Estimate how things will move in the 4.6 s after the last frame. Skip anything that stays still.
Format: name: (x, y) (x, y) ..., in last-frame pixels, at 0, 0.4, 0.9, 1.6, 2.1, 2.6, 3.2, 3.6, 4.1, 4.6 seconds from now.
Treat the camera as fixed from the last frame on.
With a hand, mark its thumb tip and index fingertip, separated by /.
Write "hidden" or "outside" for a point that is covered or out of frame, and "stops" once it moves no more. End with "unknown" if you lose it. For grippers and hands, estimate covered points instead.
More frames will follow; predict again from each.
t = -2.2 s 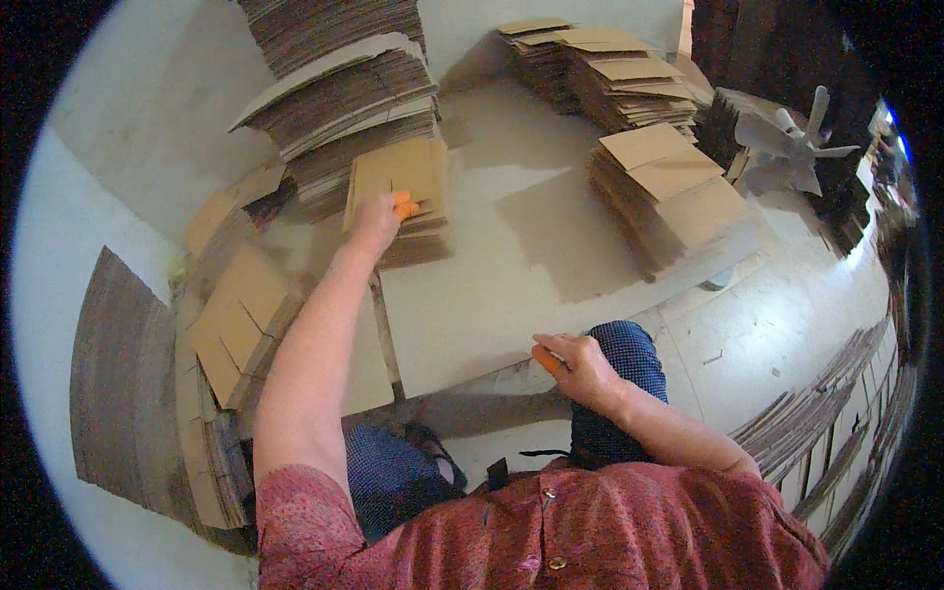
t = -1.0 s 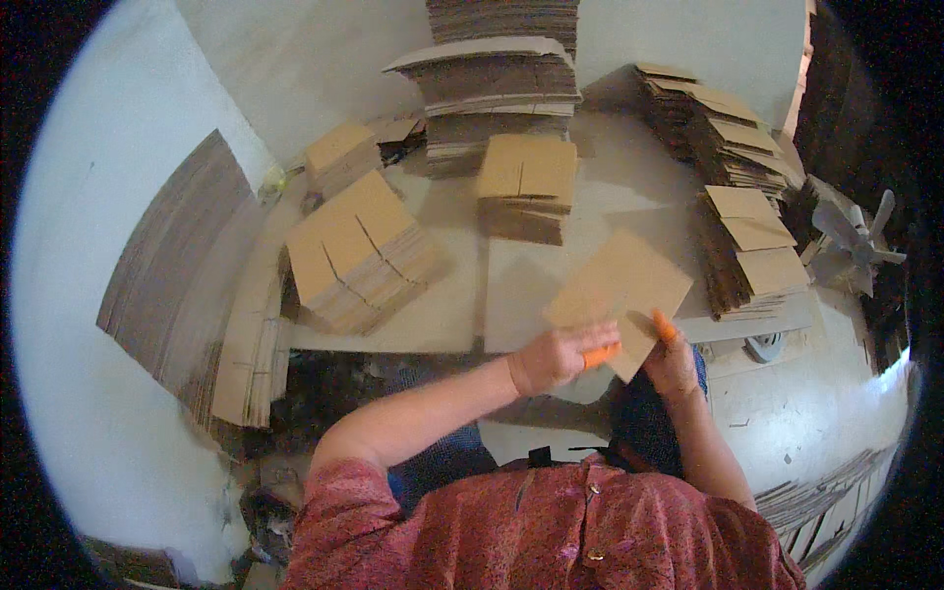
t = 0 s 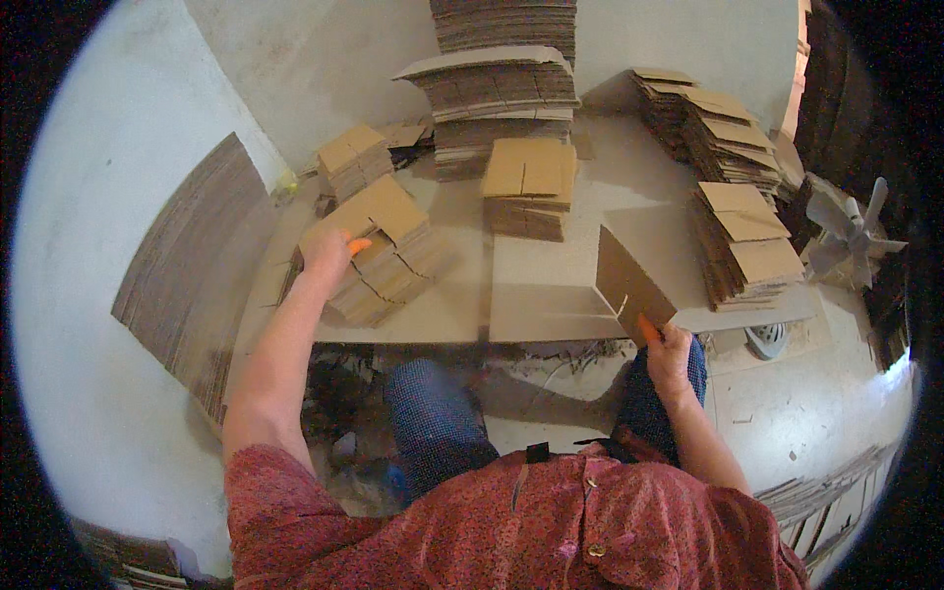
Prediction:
single-slot cardboard sheet: (631, 285) (678, 248) (669, 210) (619, 239) (643, 259) (650, 246) (649, 266) (648, 282) (658, 260) (666, 238)
double-slot cardboard sheet: (364, 221) (470, 245) (537, 293) (572, 299) (606, 271) (614, 253) (609, 260) (605, 266) (603, 273) (616, 265)
single-slot cardboard sheet: (527, 168) (527, 168) (527, 168) (527, 168) (527, 168) (532, 161) (638, 198) (676, 178) (667, 198) (621, 248)
left hand: (364, 241)/(348, 249) (481, 239)/(469, 239) (561, 267)/(552, 271) (587, 273)/(583, 270) (562, 214)/(550, 188) (534, 190)/(531, 182) (618, 277)/(630, 229) (585, 284)/(585, 269) (584, 287)/(583, 274) (589, 289)/(591, 276)
right hand: (644, 322)/(647, 319) (679, 307)/(681, 301) (674, 281)/(676, 272) (639, 286)/(639, 277) (649, 291)/(653, 287) (673, 269)/(683, 251) (690, 211)/(673, 208) (697, 247)/(695, 245) (689, 265)/(692, 281) (649, 303)/(654, 308)

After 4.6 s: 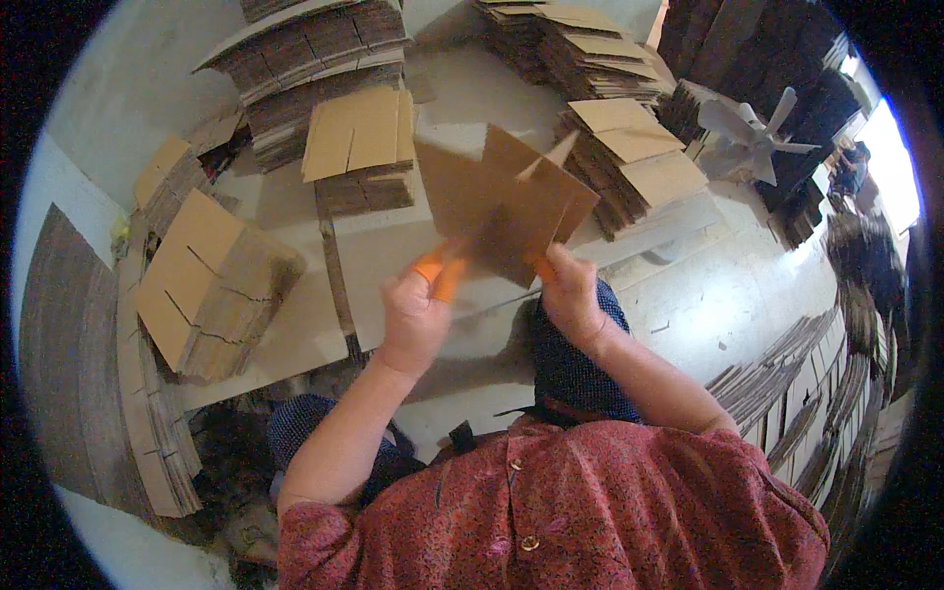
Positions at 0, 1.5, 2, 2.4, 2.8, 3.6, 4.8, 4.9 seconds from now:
single-slot cardboard sheet: (543, 180) (649, 71) (622, 122) hidden hidden hidden hidden hidden
double-slot cardboard sheet: (484, 229) (663, 96) (647, 146) hidden hidden hidden hidden hidden
single-slot cardboard sheet: (487, 206) (672, 106) (661, 153) hidden hidden hidden hidden hidden
single-slot cardboard sheet: (352, 133) (352, 133) (361, 119) (480, 219) (480, 236) (484, 185) (516, 187) (516, 187)
double-slot cardboard sheet: (189, 274) (189, 274) (189, 274) (189, 274) (186, 273) (314, 321) (480, 217) (480, 217)
single-slot cardboard sheet: hidden hidden hidden (347, 130) (347, 130) (347, 130) (364, 94) (454, 77)
left hand: (457, 268)/(455, 251) (421, 226)/(396, 187) (351, 153)/(354, 143) (416, 271)/(431, 244) (214, 304)/(183, 287) (349, 254)/(341, 261) (348, 128)/(342, 111) (408, 148)/(401, 111)
right hand: (536, 259)/(542, 264) (668, 158)/(662, 116) (611, 179)/(623, 153) (521, 210)/(501, 212) (507, 269)/(504, 264) (502, 278)/(499, 250) (569, 188)/(580, 162) (572, 160)/(553, 153)

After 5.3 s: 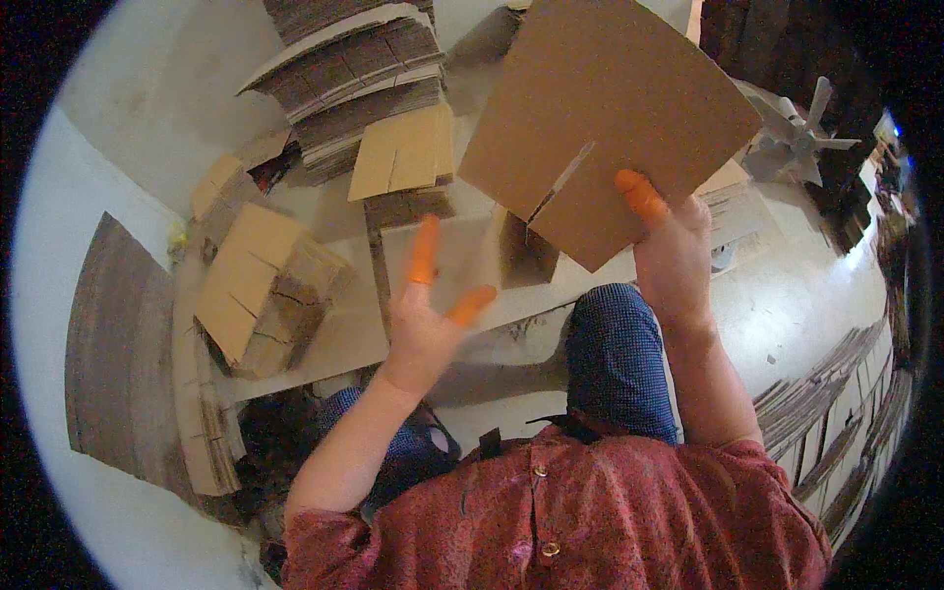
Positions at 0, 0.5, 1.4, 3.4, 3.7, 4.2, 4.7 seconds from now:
single-slot cardboard sheet: (529, 254) (548, 233) (576, 201) hidden hidden hidden hidden
double-slot cardboard sheet: (484, 273) (505, 275) (533, 220) hidden hidden hidden hidden
single-slot cardboard sheet: (605, 130) (548, 178) (531, 256) hidden hidden hidden hidden
single-slot cardboard sheet: (401, 153) (401, 153) (401, 153) (490, 180) (535, 234) (473, 248) (514, 189)
double-slot cardboard sheet: (246, 277) (246, 277) (246, 277) (246, 277) (246, 277) (248, 266) (329, 281)
left hand: (488, 283)/(455, 232) (488, 292)/(489, 275) (477, 283)/(482, 257) (451, 247)/(464, 224) (331, 290)/(289, 259) (265, 287)/(259, 291) (334, 289)/(332, 280)
right hand: (624, 179)/(616, 162) (575, 235)/(570, 232) (554, 293)/(562, 269) (549, 232)/(530, 230) (555, 262)/(551, 259) (503, 271)/(512, 271) (529, 260)/(525, 239)

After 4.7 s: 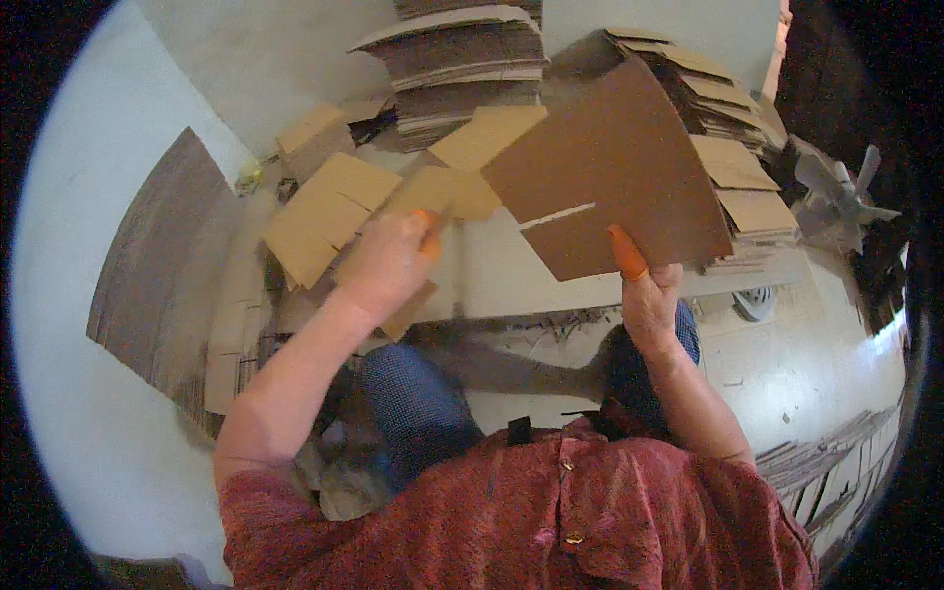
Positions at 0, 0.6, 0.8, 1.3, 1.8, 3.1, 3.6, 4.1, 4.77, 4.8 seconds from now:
single-slot cardboard sheet: (612, 177) (632, 170) (573, 220) (615, 216) (620, 208) hidden (636, 205) (631, 215) (741, 163) (734, 167)
double-slot cardboard sheet: (420, 229) (493, 292) (520, 307) (580, 233) (591, 221) (570, 258) (596, 224) (621, 240) (754, 190) (748, 195)
single-slot cardboard sheet: (472, 143) (472, 143) (472, 143) (478, 146) (567, 93) (665, 172) (607, 246) (634, 256) (768, 206) (767, 210)
left hand: (426, 235)/(424, 228) (511, 253)/(508, 251) (538, 258)/(537, 251) (468, 171)/(458, 178) (490, 146)/(491, 143) (555, 272)/(556, 254) (576, 264)/(567, 238) (578, 244)/(611, 231) (522, 179)/(513, 141) (517, 180)/(510, 143)
right hand: (611, 240)/(610, 222) (634, 245)/(631, 224) (600, 268)/(603, 259) (618, 249)/(626, 250) (679, 174)/(678, 156) (680, 254)/(681, 257) (619, 282)/(623, 277) (633, 228)/(631, 208) (742, 208)/(739, 183) (735, 210)/(732, 185)

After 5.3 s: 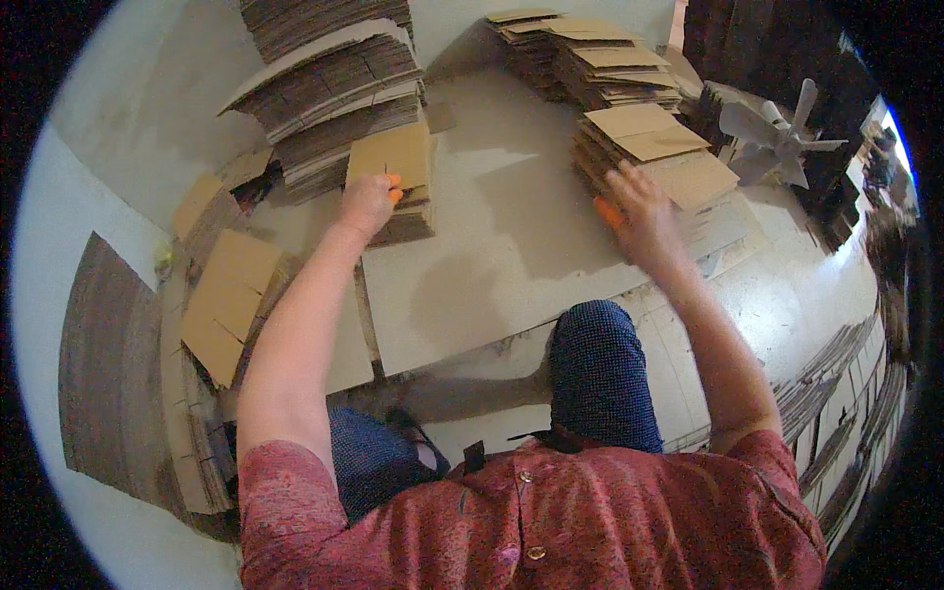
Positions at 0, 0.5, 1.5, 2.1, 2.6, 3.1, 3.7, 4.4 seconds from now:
single-slot cardboard sheet: (388, 159) (471, 248) (464, 262) (492, 280) (534, 218) (526, 219) (533, 198) (540, 177)
double-slot cardboard sheet: (230, 302) (230, 302) (420, 355) (459, 318) (495, 249) (486, 247) (484, 269) (482, 292)
single-slot cardboard sheet: hidden (370, 178) (370, 178) (370, 178) (383, 170) (378, 162) (527, 172) (520, 223)
left hand: (398, 193)/(396, 183) (448, 304)/(461, 272) (415, 324)/(421, 318) (440, 290)/(443, 280) (394, 207)/(383, 173) (384, 190)/(379, 180) (488, 292)/(482, 234) (469, 292)/(470, 274)
right hand: (604, 208)/(611, 180) (530, 244)/(511, 254) (504, 304)/(502, 279) (519, 304)/(528, 298) (545, 243)/(547, 240) (608, 229)/(607, 202) (574, 185)/(558, 173) (548, 267)/(543, 258)

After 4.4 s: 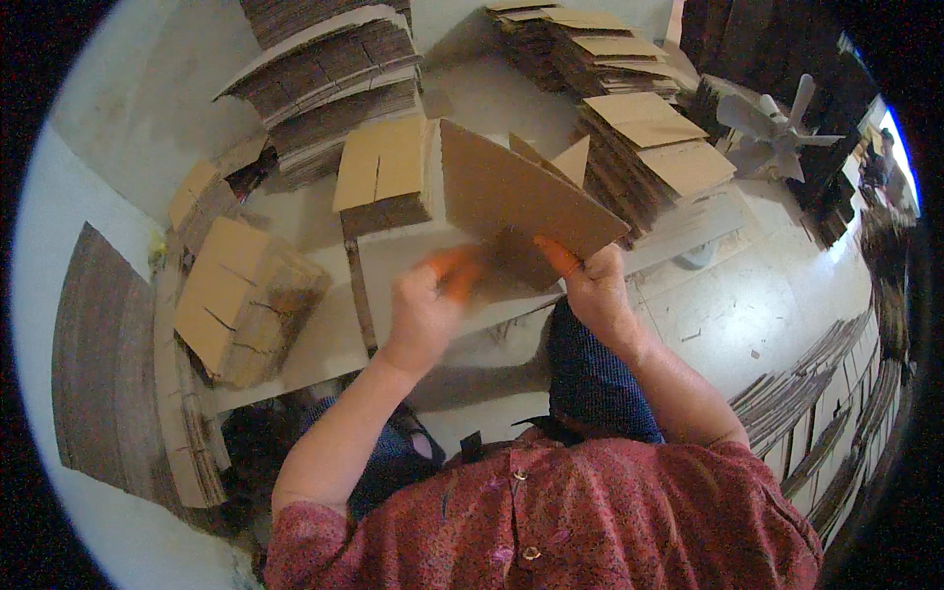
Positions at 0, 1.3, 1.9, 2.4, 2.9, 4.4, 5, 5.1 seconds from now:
single-slot cardboard sheet: (543, 159) (539, 198) (696, 48) (642, 122) hidden hidden hidden hidden
double-slot cardboard sheet: (484, 273) (542, 227) (711, 75) (664, 141) hidden hidden hidden hidden
single-slot cardboard sheet: (524, 204) (556, 259) (729, 101) (691, 156) hidden hidden hidden hidden
single-slot cardboard sheet: (381, 162) (381, 162) (381, 162) (382, 154) (484, 235) (480, 225) (523, 220) (533, 209)
double-slot cardboard sheet: (221, 292) (221, 292) (221, 292) (221, 292) (221, 292) (412, 330) (476, 258) (492, 248)
left hand: (471, 272)/(472, 254) (527, 281)/(547, 232) (466, 248)/(437, 195) (383, 189)/(382, 177) (443, 323)/(438, 283) (427, 296)/(429, 281) (413, 225)/(404, 203) (402, 208)/(389, 174)
right hand: (550, 248)/(545, 240) (547, 236)/(540, 228) (746, 172)/(743, 105) (650, 173)/(653, 159) (539, 224)/(528, 228) (521, 278)/(523, 270) (544, 252)/(554, 252) (551, 236)/(558, 238)

